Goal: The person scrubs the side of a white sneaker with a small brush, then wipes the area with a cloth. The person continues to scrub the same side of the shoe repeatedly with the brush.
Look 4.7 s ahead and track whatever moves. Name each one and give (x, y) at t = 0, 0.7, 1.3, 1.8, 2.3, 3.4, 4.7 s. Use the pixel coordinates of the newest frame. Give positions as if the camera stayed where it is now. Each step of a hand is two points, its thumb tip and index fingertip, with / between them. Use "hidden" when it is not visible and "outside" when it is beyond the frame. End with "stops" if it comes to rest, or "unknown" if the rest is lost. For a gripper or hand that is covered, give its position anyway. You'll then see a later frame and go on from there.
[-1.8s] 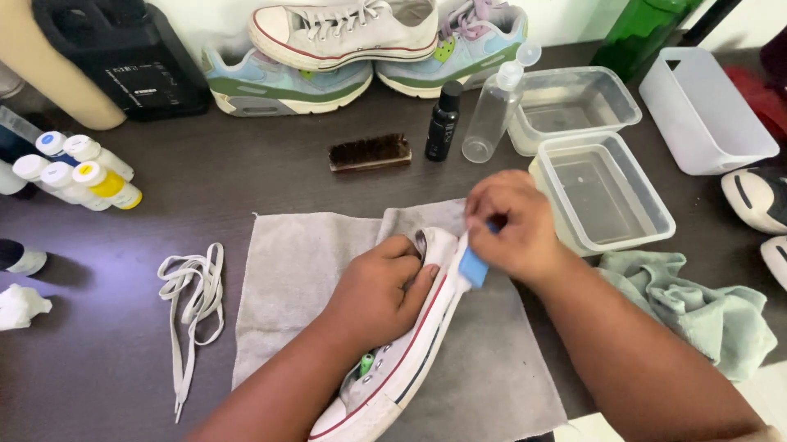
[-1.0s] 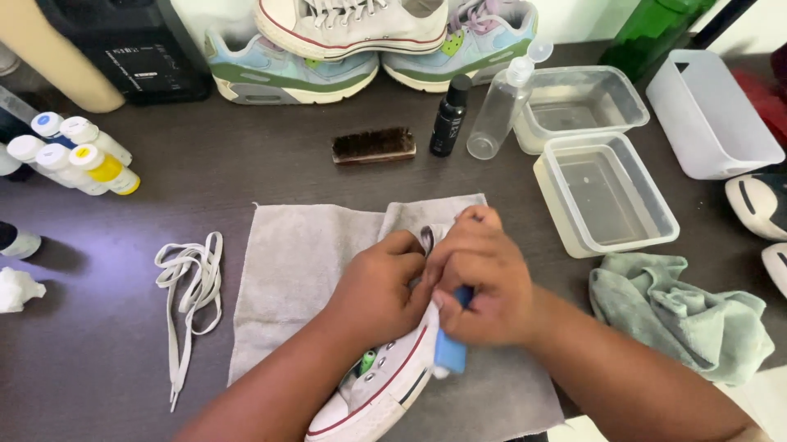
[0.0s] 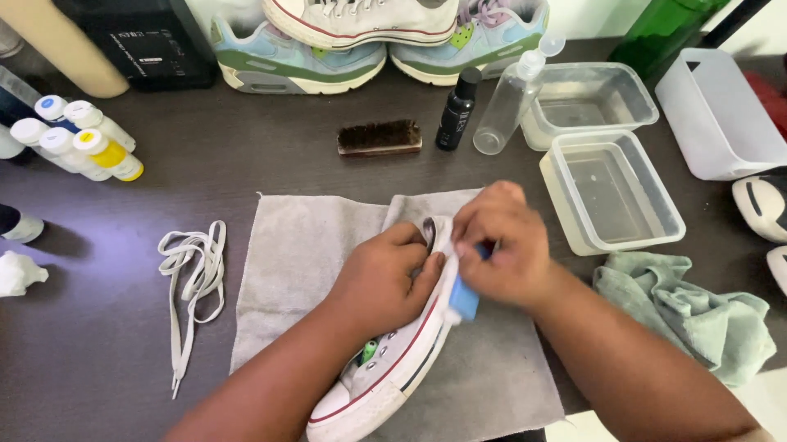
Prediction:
small blue scrubbing brush: (465, 292) (468, 269) (447, 341) (453, 334) (456, 316) (485, 235) (489, 220)
right hand: (451, 245)/(472, 258) (459, 222)/(480, 235) (421, 285)/(450, 297) (427, 277)/(455, 290) (436, 264)/(464, 276) (486, 191)/(500, 209) (492, 182)/(502, 199)

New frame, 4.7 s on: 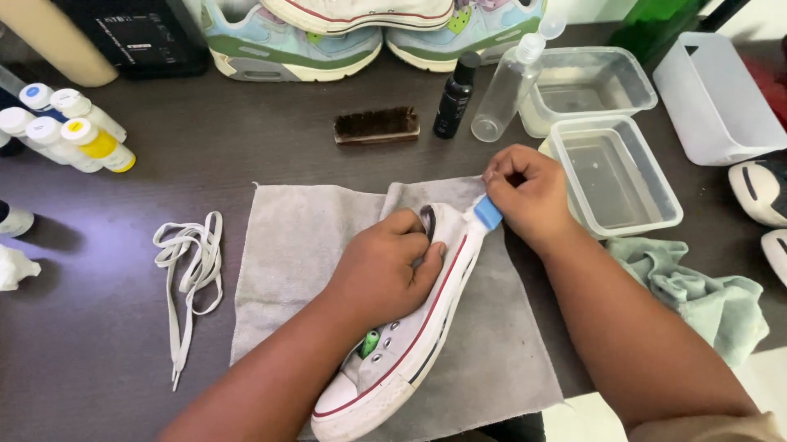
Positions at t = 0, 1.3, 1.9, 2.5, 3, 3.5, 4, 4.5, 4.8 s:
small blue scrubbing brush: (488, 211) (490, 217) (471, 269) (470, 284) (481, 248) (489, 220) (487, 221) (485, 225) (476, 260)
right hand: (491, 173)/(502, 189) (489, 176)/(502, 190) (456, 221)/(477, 232) (452, 240)/(472, 248) (466, 204)/(485, 217) (486, 178)/(500, 194) (486, 180)/(496, 197) (486, 180)/(497, 198) (464, 211)/(483, 226)

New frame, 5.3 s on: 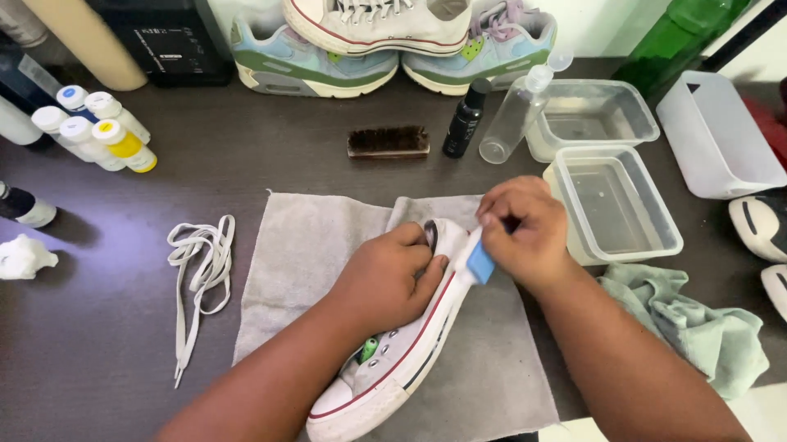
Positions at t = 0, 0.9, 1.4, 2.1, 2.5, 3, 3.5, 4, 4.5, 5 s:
small blue scrubbing brush: (482, 259) (472, 277) (484, 249) (456, 330) (464, 304) (463, 320) (470, 303) (478, 280) (487, 253) (490, 245)
right hand: (480, 214)/(494, 229) (469, 230)/(485, 246) (488, 205)/(498, 222) (438, 273)/(461, 287) (448, 253)/(471, 266) (441, 267)/(467, 283) (453, 253)/(475, 269) (469, 233)/(488, 248) (488, 208)/(504, 226) (496, 200)/(506, 219)

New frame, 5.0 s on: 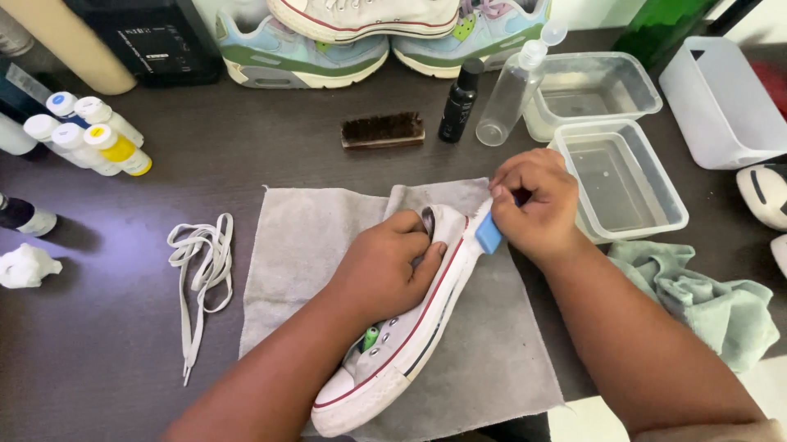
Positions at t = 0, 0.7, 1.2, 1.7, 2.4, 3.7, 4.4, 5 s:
small blue scrubbing brush: (489, 231) (456, 313) (460, 309) (464, 302) (486, 232) (486, 230) (462, 314) (476, 268)
right hand: (493, 185)/(504, 203) (444, 262)/(463, 275) (445, 261)/(464, 271) (448, 253)/(469, 263) (488, 186)/(499, 204) (489, 186)/(502, 205) (442, 263)/(462, 273) (464, 223)/(481, 235)

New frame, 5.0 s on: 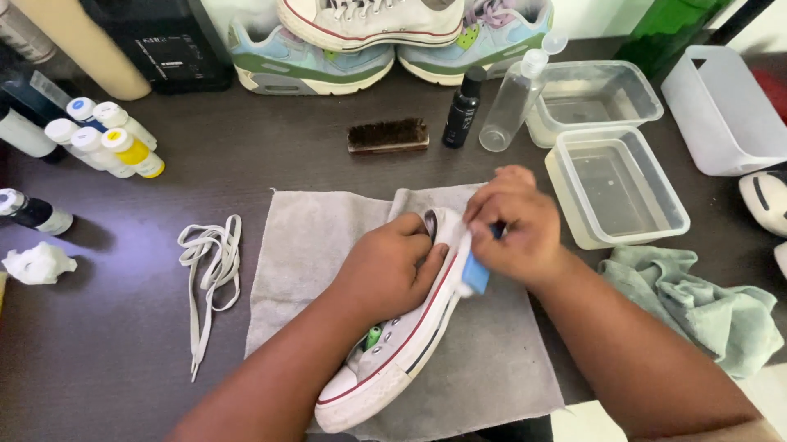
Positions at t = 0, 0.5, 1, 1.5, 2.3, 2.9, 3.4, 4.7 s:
small blue scrubbing brush: (476, 269) (481, 249) (485, 233) (483, 237) (480, 253) (487, 235) (476, 250) (490, 228)
right hand: (464, 224)/(482, 237) (475, 204)/(491, 220) (488, 188)/(502, 205) (486, 194)/(499, 210) (477, 207)/(494, 222) (488, 190)/(502, 206) (472, 204)/(488, 219) (491, 185)/(507, 205)

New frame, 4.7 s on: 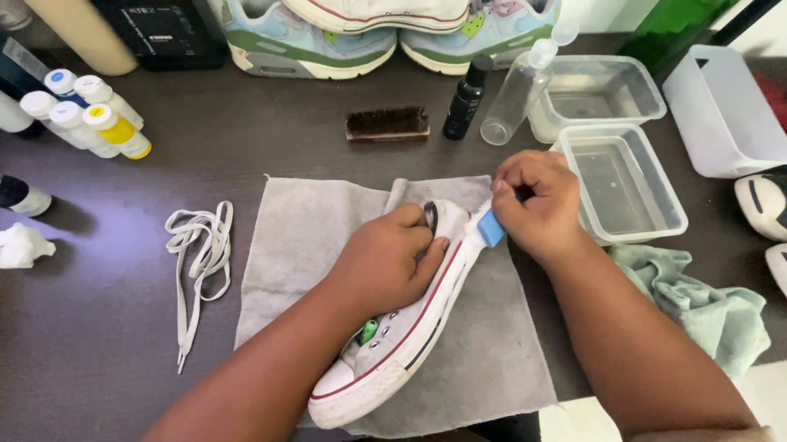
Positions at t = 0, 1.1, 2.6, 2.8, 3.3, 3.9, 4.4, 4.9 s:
small blue scrubbing brush: (492, 225) (462, 287) (459, 301) (477, 258) (472, 271) (490, 227) stops
right hand: (494, 181)/(509, 202) (453, 236)/(480, 252) (446, 250)/(469, 264) (476, 209)/(496, 228) (466, 221)/(491, 239) (493, 183)/(512, 202) (493, 184)/(509, 204) (495, 178)/(509, 199)

